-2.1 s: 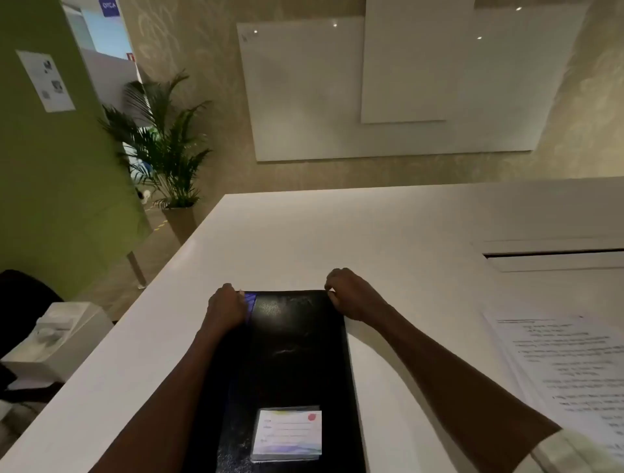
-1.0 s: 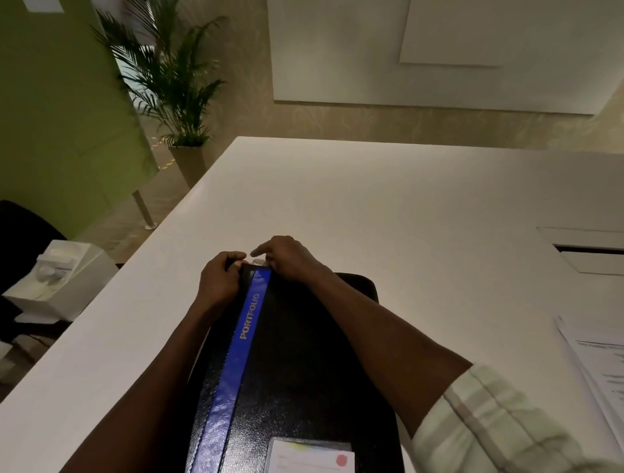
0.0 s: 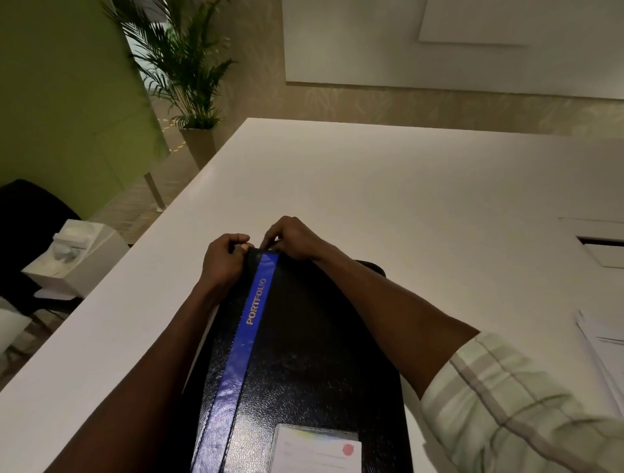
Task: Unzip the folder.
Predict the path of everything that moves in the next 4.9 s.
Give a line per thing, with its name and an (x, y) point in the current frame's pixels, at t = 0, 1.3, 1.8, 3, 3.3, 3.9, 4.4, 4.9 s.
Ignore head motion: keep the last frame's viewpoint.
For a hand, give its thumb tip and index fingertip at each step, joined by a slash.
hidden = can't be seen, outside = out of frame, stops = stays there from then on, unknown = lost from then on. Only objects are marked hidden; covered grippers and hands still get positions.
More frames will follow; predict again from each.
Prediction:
black zip portfolio folder with blue stripe: (297, 363) (303, 354) (301, 354) (296, 364) (293, 362) (292, 375) (289, 381) (290, 384)
left hand: (242, 242)/(245, 238) (309, 254)/(315, 254) (308, 255)/(315, 257) (414, 336)/(365, 309) (403, 345)/(368, 316) (408, 351)/(372, 339) (399, 348)/(367, 333) (408, 365)/(360, 315)
right hand: (276, 249)/(266, 250) (348, 260)/(340, 258) (385, 266)/(375, 263) (407, 298)/(397, 294) (409, 307)/(398, 304) (415, 347)/(403, 342) (417, 376)/(404, 371) (423, 407)/(409, 403)

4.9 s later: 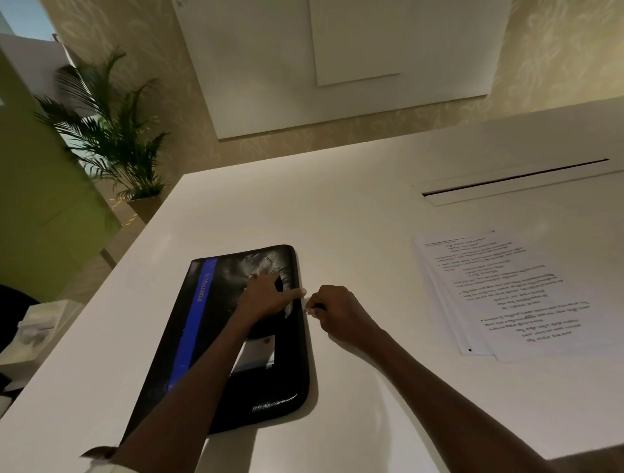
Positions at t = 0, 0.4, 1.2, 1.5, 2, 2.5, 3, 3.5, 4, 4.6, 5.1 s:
left hand: (304, 290)/(276, 276) (304, 299)/(280, 286) (305, 302)/(279, 284) (316, 338)/(283, 293) (310, 317)/(289, 283) (311, 315)/(289, 283) (295, 310)/(278, 303) (275, 391)/(285, 410) (276, 405)/(286, 424) (238, 421)/(240, 431) (228, 424)/(229, 438)
right hand: (314, 309)/(308, 311) (311, 317)/(310, 320) (320, 371)/(315, 373) (322, 366)/(318, 372) (318, 357)/(312, 364) (305, 390)/(306, 403) (291, 398)/(296, 407) (276, 402)/(279, 412) (293, 404)/(282, 378) (300, 389)/(288, 381) (280, 411)/(277, 387)

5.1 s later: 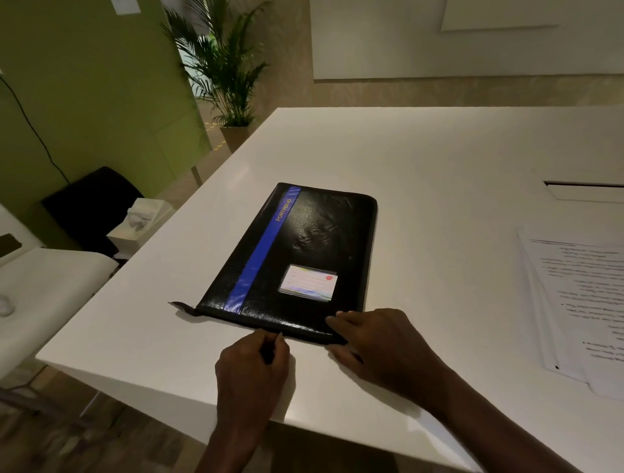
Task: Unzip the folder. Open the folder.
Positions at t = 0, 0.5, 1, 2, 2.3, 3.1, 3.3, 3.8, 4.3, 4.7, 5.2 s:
black zip portfolio folder with blue stripe: (302, 256) (305, 255) (306, 257) (309, 254) (309, 255) (303, 251) (301, 247) (284, 235) (252, 240) (248, 240) (247, 239)
left hand: (282, 340)/(282, 352) (262, 337)/(260, 349) (201, 319)/(207, 329) (174, 311)/(180, 319) (241, 316)/(218, 284) (305, 309)/(303, 290) (274, 272)/(275, 256) (185, 228)/(194, 233) (166, 258)/(174, 275) (164, 265)/(169, 284) (169, 264)/(176, 284)
right hand: (331, 347)/(332, 327) (320, 328)/(333, 332) (318, 333)/(332, 332) (315, 337)/(328, 336) (337, 315)/(335, 302) (357, 278)/(353, 255) (333, 286)/(334, 260) (294, 335)/(298, 303) (300, 343)/(304, 321) (300, 334)/(302, 308) (302, 328)/(304, 298)

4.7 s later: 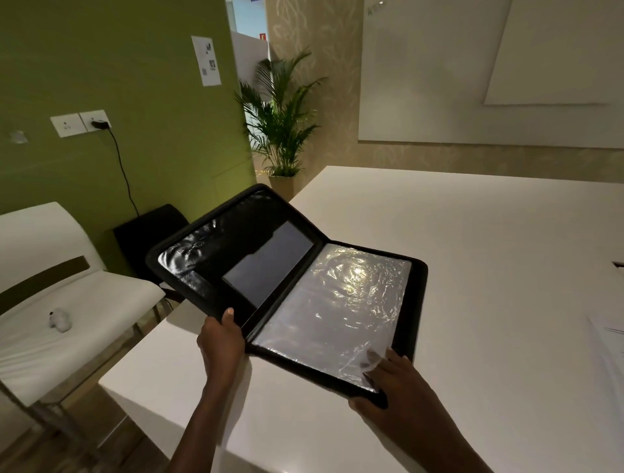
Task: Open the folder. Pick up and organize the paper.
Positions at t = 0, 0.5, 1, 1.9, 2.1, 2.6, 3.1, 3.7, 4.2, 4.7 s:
black zip portfolio folder with blue stripe: (293, 288) (291, 287) (291, 286) (316, 287) stops
stack of printed white papers: (612, 356) (612, 356) (612, 356) (612, 356) (612, 356) outside outside outside hidden hidden
left hand: (224, 308)/(223, 326) (228, 308)/(229, 327) (293, 305)/(260, 283) (541, 357)/(522, 337) (613, 381)/(566, 349) outside/(612, 376) outside outside outside outside
right hand: (352, 402)/(352, 371) (354, 395)/(355, 360) (378, 391)/(386, 343) (623, 409)/outside outside outside outside outside outside outside

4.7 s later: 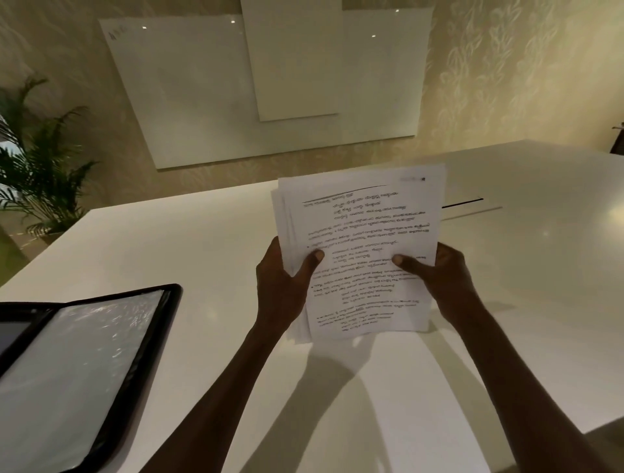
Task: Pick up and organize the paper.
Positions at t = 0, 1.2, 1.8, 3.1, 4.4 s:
stack of printed white papers: (359, 256) (349, 258) (350, 256) (336, 243) (342, 273)
left hand: (320, 249)/(301, 234) (319, 249)/(311, 241) (319, 263)/(310, 250) (290, 260)/(283, 244) (295, 276)/(284, 262)
right hand: (393, 260)/(401, 245) (371, 257)/(381, 240) (369, 273)/(376, 257) (413, 262)/(420, 244) (389, 277)/(397, 262)

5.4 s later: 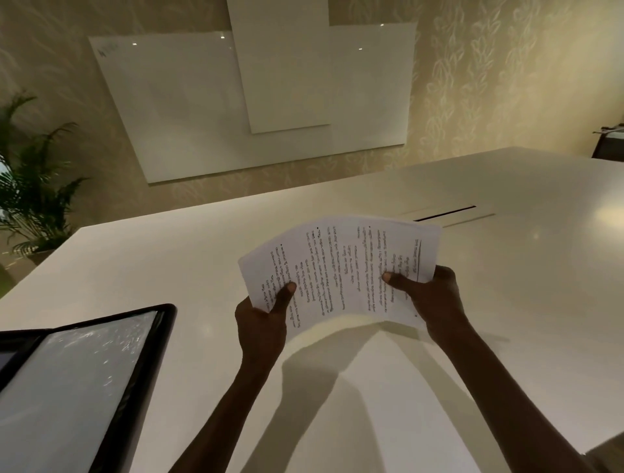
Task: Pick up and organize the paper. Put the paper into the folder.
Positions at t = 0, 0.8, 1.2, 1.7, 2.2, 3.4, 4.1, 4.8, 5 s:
black zip portfolio folder with blue stripe: (54, 390) (54, 390) (54, 390) (54, 390) (54, 390) (54, 390) (11, 432) (59, 393) (91, 362)
stack of printed white papers: (339, 271) (337, 294) (331, 302) (329, 293) (330, 301) (130, 347) (44, 381) (115, 327) (146, 298)
left hand: (292, 287)/(282, 283) (294, 315)/(283, 305) (287, 316)/(278, 298) (287, 306)/(275, 286) (291, 320)/(278, 298) outside outside outside outside
right hand: (384, 278)/(394, 269) (374, 313)/(384, 298) (383, 303)/(388, 287) (380, 295)/(387, 279) (378, 314)/(383, 297) (195, 340)/(197, 325) (114, 367)/(118, 351) (164, 333)/(170, 318) (194, 310)/(199, 297)

